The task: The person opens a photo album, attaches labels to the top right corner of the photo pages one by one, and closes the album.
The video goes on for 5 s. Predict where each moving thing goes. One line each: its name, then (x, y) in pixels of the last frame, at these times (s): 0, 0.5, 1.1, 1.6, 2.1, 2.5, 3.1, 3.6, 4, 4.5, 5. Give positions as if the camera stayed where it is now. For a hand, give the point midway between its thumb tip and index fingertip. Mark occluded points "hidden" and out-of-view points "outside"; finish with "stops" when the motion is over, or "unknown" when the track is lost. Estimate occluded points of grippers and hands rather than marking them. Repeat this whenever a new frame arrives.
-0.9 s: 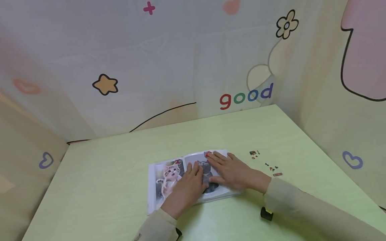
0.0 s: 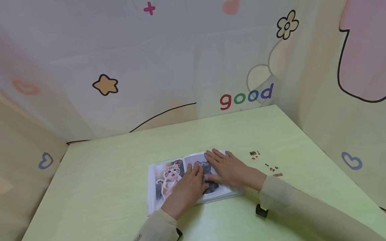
right hand: (207, 164) (207, 158) (209, 167) (209, 164) (209, 159) (209, 158) (212, 154) (219, 148) (220, 149) (218, 152) (217, 153)

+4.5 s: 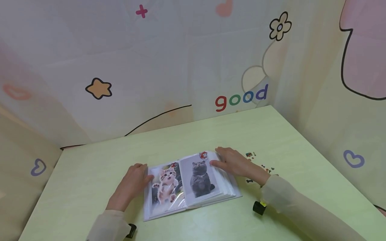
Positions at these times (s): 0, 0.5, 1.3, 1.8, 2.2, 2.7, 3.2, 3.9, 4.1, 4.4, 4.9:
white photo album: (191, 183) (191, 183) (190, 183) (190, 183) (189, 182) (194, 179) (204, 179) (210, 177) stops
left hand: (155, 168) (156, 169) (156, 168) (156, 169) (156, 162) (166, 148) (185, 140) (194, 151) (194, 158) (197, 169) (203, 176)
right hand: (214, 154) (212, 155) (212, 157) (212, 158) (213, 157) (213, 152) (211, 151) (218, 152) (218, 154) (215, 160) (215, 165)

